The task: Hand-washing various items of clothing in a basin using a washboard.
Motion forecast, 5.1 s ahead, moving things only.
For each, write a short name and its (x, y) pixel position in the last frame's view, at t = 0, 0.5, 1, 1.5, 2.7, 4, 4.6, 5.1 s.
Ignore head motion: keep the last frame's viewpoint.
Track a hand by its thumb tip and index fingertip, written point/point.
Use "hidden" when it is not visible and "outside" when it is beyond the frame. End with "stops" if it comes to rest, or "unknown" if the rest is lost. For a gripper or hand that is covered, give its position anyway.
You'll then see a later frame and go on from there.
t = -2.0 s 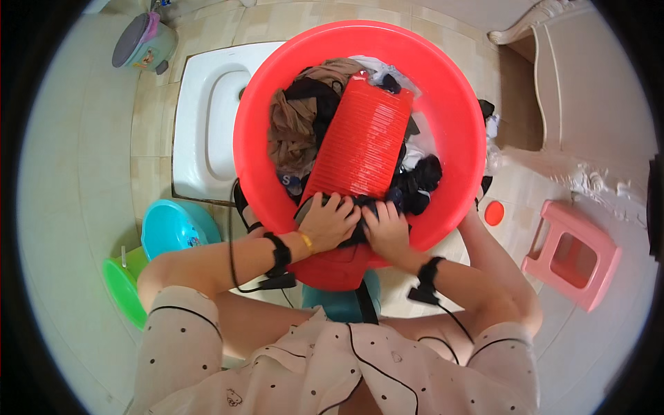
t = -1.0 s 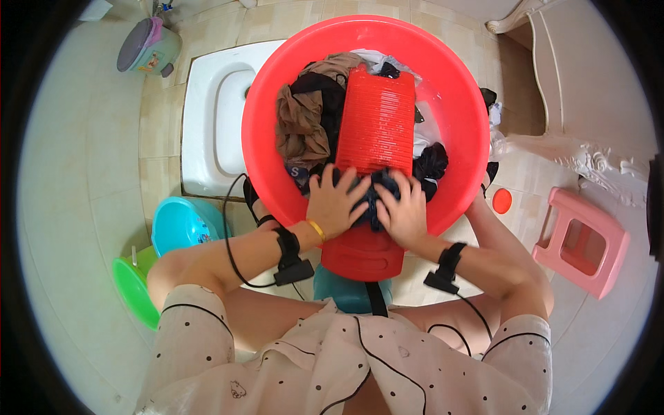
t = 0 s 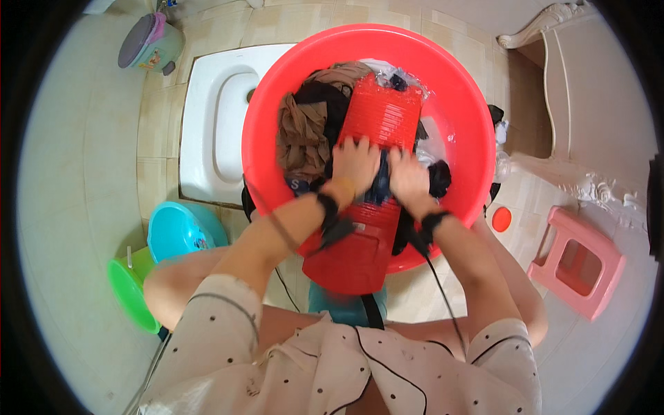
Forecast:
navy underwear with gray striped waistband: (380, 176) (372, 174) (399, 152) (428, 129) (425, 145) (372, 171) (353, 185) (363, 161)
left hand: (375, 158)/(370, 152) (362, 147)/(355, 132) (383, 154)/(375, 120) (371, 221)/(364, 167) (375, 218)/(367, 162) (366, 167)/(360, 153) (352, 198)/(350, 177) (357, 156)/(346, 129)
right hand: (387, 167)/(394, 156) (392, 152)/(400, 142) (422, 142)/(428, 149) (413, 159)/(417, 144) (439, 152)/(430, 139) (382, 161)/(387, 156) (363, 209)/(365, 184) (383, 170)/(389, 155)

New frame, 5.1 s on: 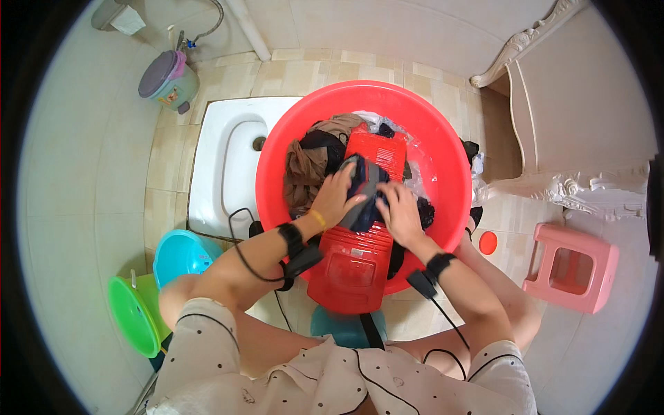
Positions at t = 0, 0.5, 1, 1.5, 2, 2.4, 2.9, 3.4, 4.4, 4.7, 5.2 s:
navy underwear with gray striped waistband: (365, 194) (364, 218) (365, 206) (365, 191) (361, 229) (374, 192) (368, 218) (393, 184) (416, 179) (419, 198) (370, 214)
left hand: (360, 190)/(350, 167) (361, 215)/(355, 198) (359, 204)/(351, 184) (358, 187)/(350, 160) (353, 237)/(355, 218) (371, 183)/(368, 169) (361, 223)/(363, 199) (375, 187)/(366, 148) (370, 258)/(360, 206) (380, 163)/(396, 172) (363, 200)/(358, 179)
right hand: (382, 201)/(387, 188) (369, 217)/(378, 195) (370, 196)/(373, 185) (378, 192)/(382, 174) (367, 237)/(368, 220) (384, 187)/(389, 182) (370, 221)/(376, 202) (412, 173)/(428, 179) (423, 188)/(421, 175) (435, 203)/(425, 184) (372, 209)/(379, 191)

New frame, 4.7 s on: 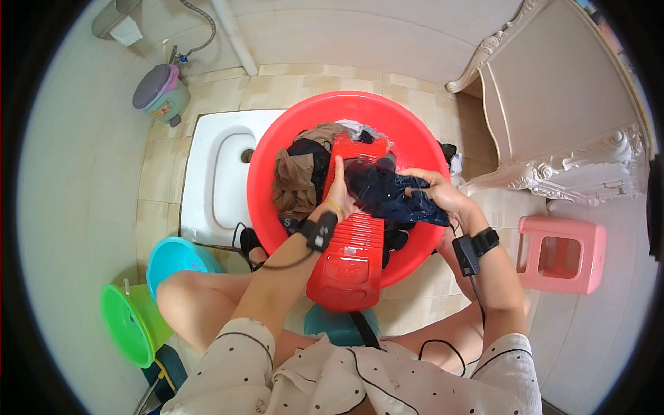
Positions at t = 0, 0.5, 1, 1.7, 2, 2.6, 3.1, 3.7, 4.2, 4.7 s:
navy underwear with gray striped waistband: (390, 193) (346, 215) (341, 206) (347, 244) (348, 200) (347, 220) (376, 166) (381, 181) (391, 171) (393, 180)
left hand: (350, 165)/(367, 172) (338, 201)/(331, 183) (337, 200)/(329, 185) (334, 253)/(332, 241) (339, 205)/(333, 184) (330, 227)/(331, 211) (377, 166)/(376, 140) (283, 153)/(286, 145) (289, 148)/(294, 139) (283, 154)/(286, 144)
right hand: (404, 194)/(393, 177) (347, 209)/(352, 192) (355, 204)/(358, 197) (346, 258)/(348, 242) (354, 204)/(360, 196) (363, 239)/(355, 187) (361, 199)/(380, 121) (387, 201)/(388, 182) (412, 158)/(419, 144) (386, 204)/(380, 181)

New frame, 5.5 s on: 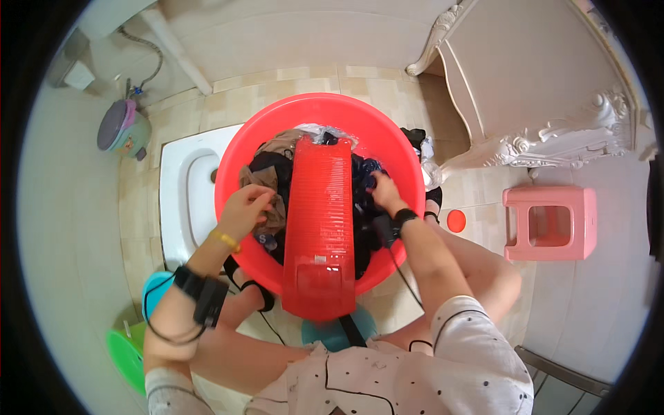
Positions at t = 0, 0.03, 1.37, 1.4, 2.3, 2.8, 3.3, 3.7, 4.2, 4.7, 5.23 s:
navy underwear with gray striped waistband: (367, 179) (369, 174) (329, 228) (331, 227) (318, 229) (332, 232) (340, 241) (343, 213) (351, 208) (320, 177) (175, 161)
left hand: (268, 194)/(272, 194) (272, 194)/(277, 196) (308, 221)/(341, 220) (308, 222)/(341, 220) (334, 253)/(331, 240) (330, 227)/(337, 228) (313, 227)/(348, 230) (369, 235)/(367, 213) (371, 231)/(336, 220) (339, 204)/(326, 189) (180, 136)/(188, 134)
right hand: (369, 191)/(371, 175) (369, 187)/(372, 170) (368, 209)/(333, 220) (371, 212)/(326, 225) (306, 220)/(313, 197) (368, 186)/(335, 207) (333, 210)/(337, 204) (323, 193)/(335, 185) (341, 199)/(348, 194) (337, 148)/(341, 144) (425, 129)/(418, 130)

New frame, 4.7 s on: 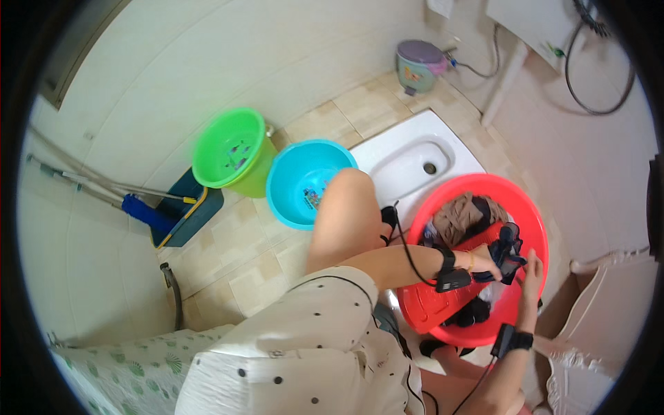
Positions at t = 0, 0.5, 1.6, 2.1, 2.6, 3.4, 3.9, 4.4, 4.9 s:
navy underwear with gray striped waistband: (505, 254) (467, 139) (322, 187) stops
left hand: (499, 277)/(498, 263) (482, 135)/(481, 139) (296, 131)/(306, 159) (512, 132)/(514, 127) (541, 204)/(538, 205) (538, 214)/(533, 213) (531, 199)/(527, 201) (528, 205)/(525, 205) (526, 218)/(525, 219)
right hand: (531, 254)/(529, 255) (563, 297)/(556, 295) (556, 326)/(551, 323) (503, 365)/(502, 367) (469, 347)/(472, 361) (482, 346)/(480, 340) (476, 374)/(476, 367) (511, 372)/(511, 368) (459, 315)/(476, 310)

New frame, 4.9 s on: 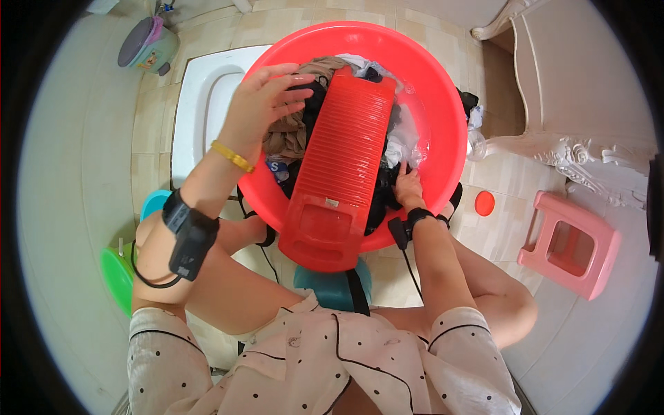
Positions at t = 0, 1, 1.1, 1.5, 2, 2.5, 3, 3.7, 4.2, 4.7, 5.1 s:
black garment: (389, 188) (415, 155) (406, 153) (407, 162) (436, 158) (349, 153) (312, 167) (248, 167) (183, 148) (317, 143) (309, 167)
left hand: (291, 75)/(303, 70) (336, 123)/(343, 116) (326, 124)/(334, 115) (311, 116)/(321, 109) (364, 130)/(368, 132) (332, 108)/(331, 115) (277, 82)/(296, 90) (306, 113)/(298, 65) (337, 112)/(330, 87) (297, 80)/(323, 85) (254, 47)/(276, 53)
right hand: (395, 184)/(407, 163) (441, 143)/(451, 129) (423, 160)/(436, 140) (400, 194)/(411, 182) (525, 76)/(517, 79) (426, 144)/(421, 146) (389, 118)/(390, 125) outside unknown

